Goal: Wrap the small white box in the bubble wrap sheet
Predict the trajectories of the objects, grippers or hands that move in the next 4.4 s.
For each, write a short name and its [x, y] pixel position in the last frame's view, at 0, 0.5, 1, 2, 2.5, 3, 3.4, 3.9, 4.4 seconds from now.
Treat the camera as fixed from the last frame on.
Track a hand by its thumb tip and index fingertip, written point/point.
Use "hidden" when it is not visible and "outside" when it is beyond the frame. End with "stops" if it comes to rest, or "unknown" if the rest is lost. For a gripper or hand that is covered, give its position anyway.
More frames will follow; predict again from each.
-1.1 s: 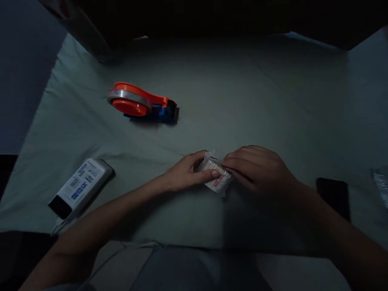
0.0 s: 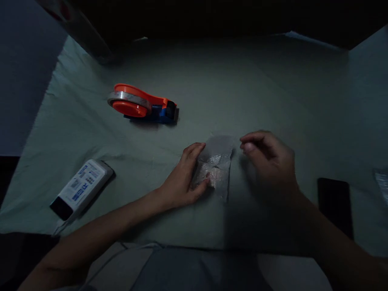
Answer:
small white box with red logo: [214, 171] [212, 175] [212, 175] [247, 162] [264, 165] [218, 168] [213, 166] stops
clear bubble wrap sheet: [215, 167] [213, 161] [211, 165] [213, 162] [207, 160] [211, 160] [211, 159] [211, 159] [210, 149]
left hand: [208, 180]/[208, 144] [180, 171]/[200, 161] [186, 197]/[203, 178] [220, 216]/[232, 197] [218, 203]/[230, 190] [226, 215]/[236, 198] [220, 211]/[229, 202] [203, 201]/[211, 193] [203, 168]/[201, 171]
right hand: [245, 143]/[241, 141] [243, 173]/[230, 158] [246, 169]/[243, 168] [244, 171]/[249, 152] [256, 171]/[268, 153] [221, 175]/[217, 157] [213, 175]/[209, 157] [219, 186]/[221, 165] [233, 164]/[233, 168]

